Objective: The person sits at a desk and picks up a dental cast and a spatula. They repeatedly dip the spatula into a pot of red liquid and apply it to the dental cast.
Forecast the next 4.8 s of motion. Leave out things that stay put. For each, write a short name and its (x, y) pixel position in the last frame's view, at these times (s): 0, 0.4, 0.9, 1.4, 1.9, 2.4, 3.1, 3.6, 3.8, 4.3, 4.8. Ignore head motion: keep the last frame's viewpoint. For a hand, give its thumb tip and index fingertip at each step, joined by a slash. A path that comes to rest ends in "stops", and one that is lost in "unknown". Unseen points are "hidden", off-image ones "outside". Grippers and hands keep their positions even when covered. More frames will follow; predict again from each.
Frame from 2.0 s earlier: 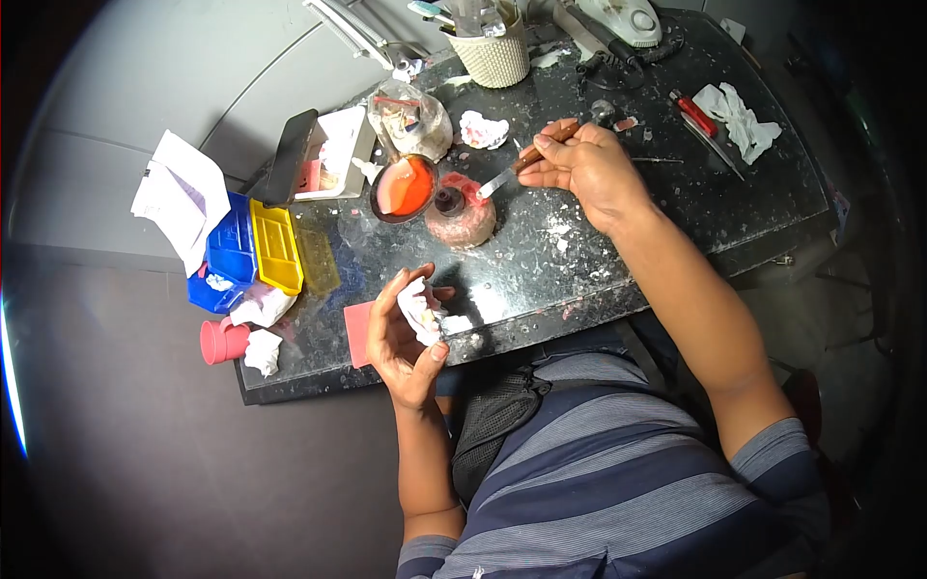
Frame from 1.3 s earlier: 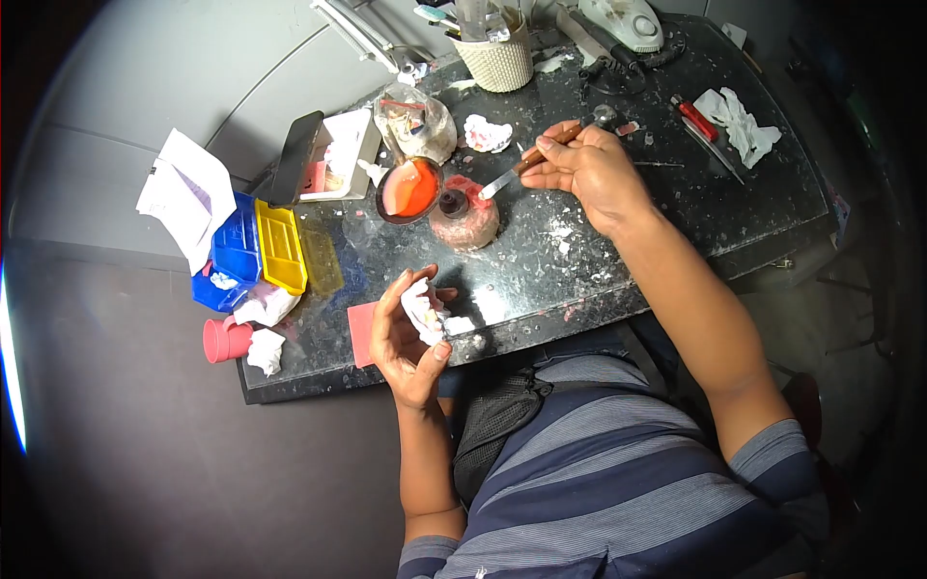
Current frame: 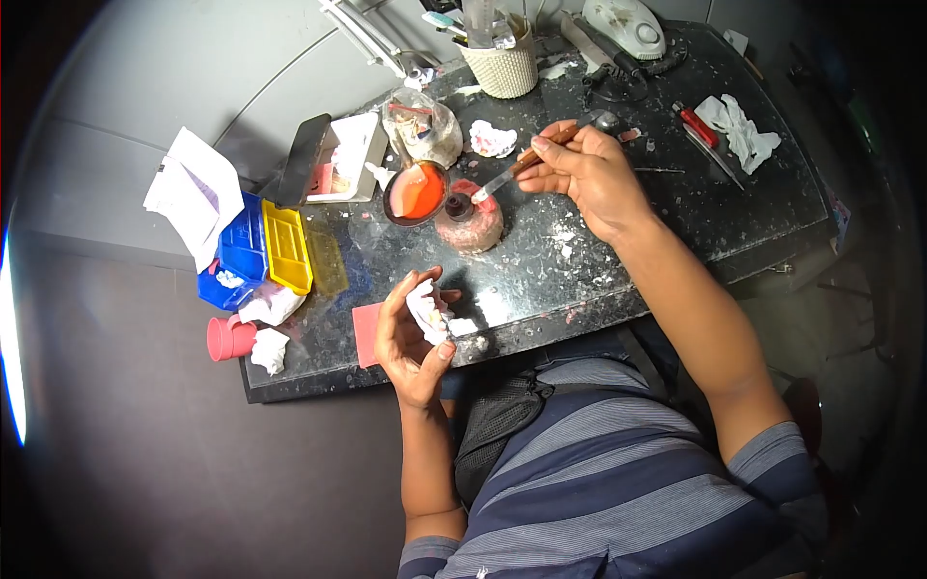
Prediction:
white dental cast: (427, 311) (428, 311) (414, 312) (407, 299) (400, 290) (412, 297) (425, 312) stops
wooden-handled metal spatula: (527, 161) (524, 153) (522, 172) (530, 180) (528, 182) (528, 183) (494, 245) (499, 251) stops
left hand: (453, 346)/(411, 270) (451, 346)/(412, 270) (407, 346)/(405, 266) (389, 328)/(396, 258) (383, 313)/(376, 255) (418, 322)/(401, 263) (419, 351)/(406, 275) (415, 350)/(408, 277) (415, 349)/(407, 277) (418, 348)/(408, 276) (426, 347)/(408, 275)
right hand: (539, 140)/(539, 141) (527, 140)/(525, 137) (535, 154)/(530, 146) (540, 155)/(535, 150) (536, 159)/(534, 153) (534, 162)/(533, 156) (486, 258)/(492, 230) (484, 275)/(489, 246) stops

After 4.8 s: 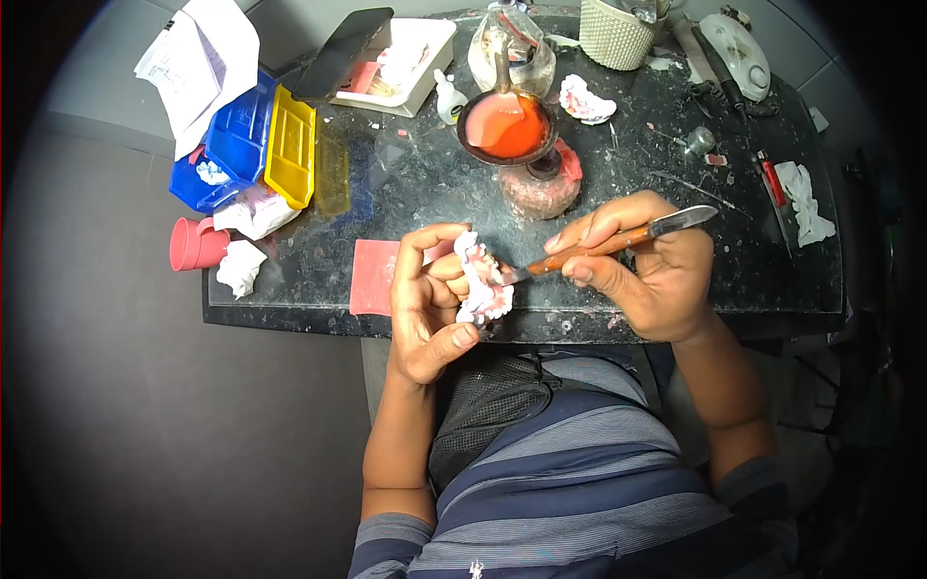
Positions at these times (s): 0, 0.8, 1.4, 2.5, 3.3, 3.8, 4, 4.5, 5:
white dental cast: (482, 281) (465, 269) (479, 271) (484, 274) (472, 286) stops
wooden-handled metal spatula: (608, 246) (668, 161) (671, 147) (569, 260) (591, 261) (592, 267) (593, 267) (596, 270) (596, 255)
left hand: (480, 330)/(457, 223) (418, 283)/(454, 208) (466, 271)/(472, 232) (520, 306)/(475, 243) (439, 301)/(462, 242) (441, 304)/(466, 240) (441, 303)/(465, 240) (434, 302)/(467, 243) (423, 300)/(465, 247)
right hand: (574, 269)/(596, 237) (663, 157)/(674, 144) (664, 147)/(681, 129) (550, 277)/(571, 243) (544, 283)/(566, 252) (544, 288)/(562, 245) (541, 288)/(562, 248) (545, 285)/(567, 252) (555, 271)/(576, 242)

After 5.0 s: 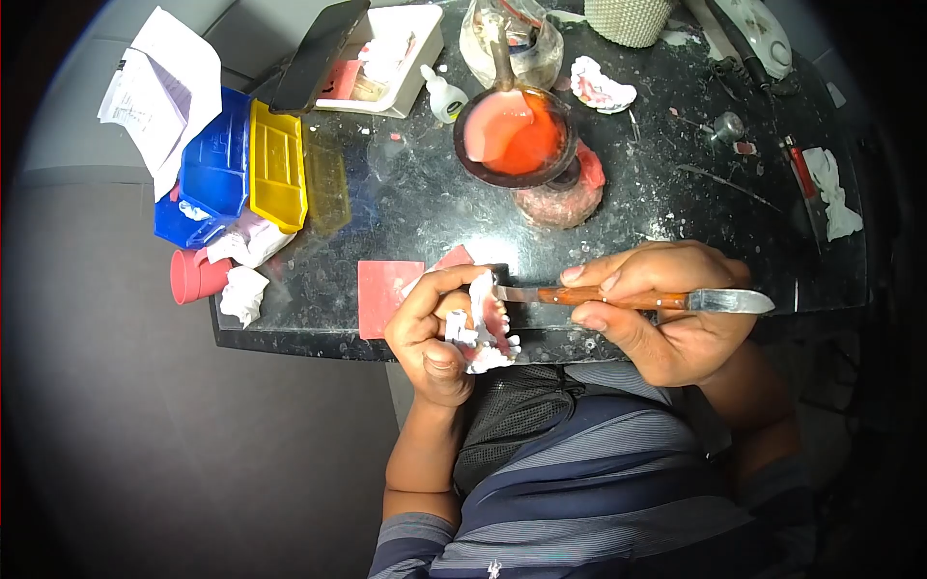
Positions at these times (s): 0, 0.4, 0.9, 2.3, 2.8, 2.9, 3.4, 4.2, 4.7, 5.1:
wooden-handled metal spatula: (627, 298) (678, 169) (620, 265) (612, 286) (613, 289) (613, 294) (613, 294) (655, 233) (604, 264) (603, 278)
left hand: (429, 364)/(475, 269) (424, 365)/(476, 271) (408, 362)/(477, 272) (397, 367)/(478, 272) (396, 367)/(477, 273) (398, 366)/(478, 273) (404, 363)/(479, 273) (398, 364)/(479, 272) (398, 369)/(478, 268) (388, 370)/(476, 268)
right hand: (579, 317)/(604, 284) (697, 202)/(717, 171) (599, 286)/(620, 240) (581, 303)/(599, 275) (582, 307)/(594, 275) (584, 308)/(598, 280) (586, 304)/(602, 283) (657, 241)/(681, 207) (581, 289)/(598, 253) (582, 290)/(599, 254)

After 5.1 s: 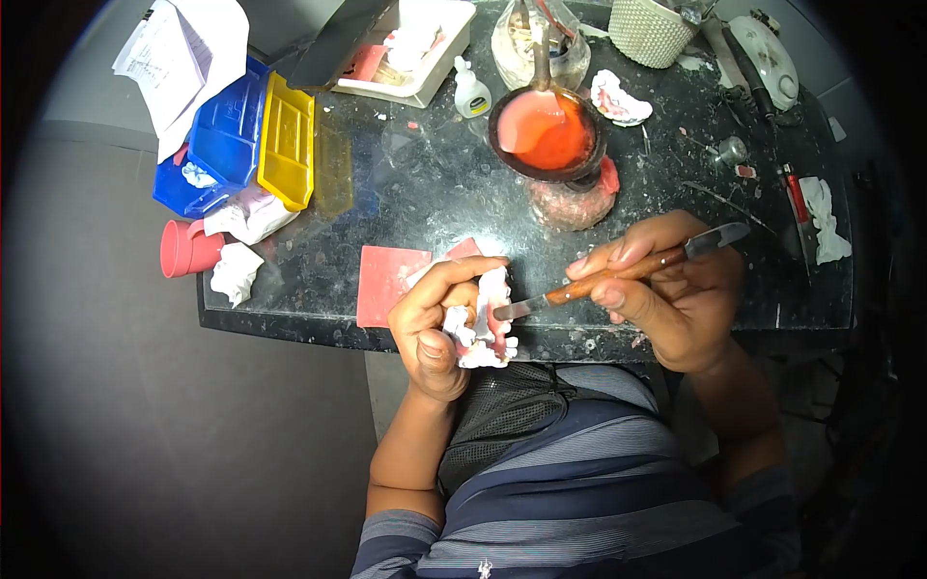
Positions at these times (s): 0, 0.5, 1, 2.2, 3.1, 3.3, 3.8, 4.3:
white dental cast: (485, 323) (481, 320) (465, 312) (505, 288) (507, 302) (507, 304) (498, 308) (490, 313)
wooden-handled metal spatula: (623, 274) (691, 203) (714, 175) (707, 181) (627, 302) (628, 310) (634, 301) (639, 293)
left hand: (409, 351)/(489, 260) (408, 342)/(487, 259) (383, 291)/(487, 243) (521, 346)/(485, 229) (536, 377)/(480, 248) (531, 379)/(480, 248) (492, 373)/(475, 249) (453, 359)/(483, 257)
right hand: (602, 284)/(621, 251) (702, 210)/(705, 188) (719, 173)/(724, 157) (712, 198)/(743, 178) (579, 326)/(613, 293) (579, 331)/(612, 296) (585, 322)/(620, 291) (598, 309)/(630, 276)

